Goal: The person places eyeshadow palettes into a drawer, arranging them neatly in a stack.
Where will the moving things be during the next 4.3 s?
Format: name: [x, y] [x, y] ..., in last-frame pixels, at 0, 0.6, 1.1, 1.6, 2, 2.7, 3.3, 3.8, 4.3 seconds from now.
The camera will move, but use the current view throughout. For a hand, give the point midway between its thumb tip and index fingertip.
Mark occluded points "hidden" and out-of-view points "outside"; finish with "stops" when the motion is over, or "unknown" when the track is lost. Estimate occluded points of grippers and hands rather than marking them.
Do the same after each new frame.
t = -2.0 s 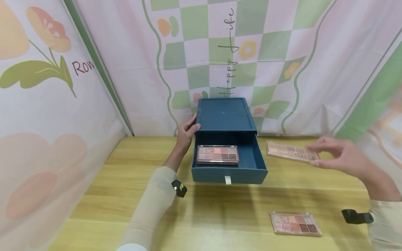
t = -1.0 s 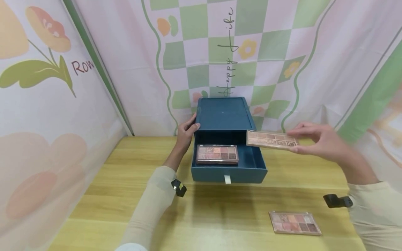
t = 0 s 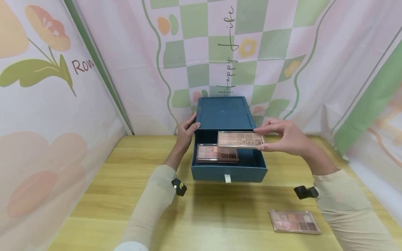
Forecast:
beige eyeshadow palette with lettering: [241, 139] [226, 142] [220, 147] [219, 150] stops
right hand: [265, 140] [248, 142] [240, 146] [245, 145] [276, 150] [302, 199] [312, 222] stops

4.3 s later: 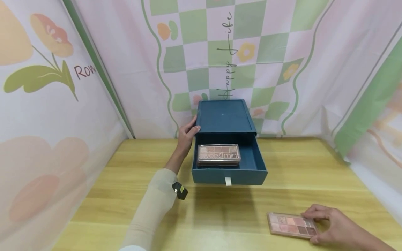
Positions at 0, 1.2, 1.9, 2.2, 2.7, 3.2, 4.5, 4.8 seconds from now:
pink eyeshadow palette: [293, 226] [296, 182] [294, 154] [282, 148] [251, 146] [227, 148] [220, 150] [220, 150]
right hand: [313, 227] [321, 185] [321, 158] [307, 152] [273, 149] [248, 149] [251, 144] [254, 158]

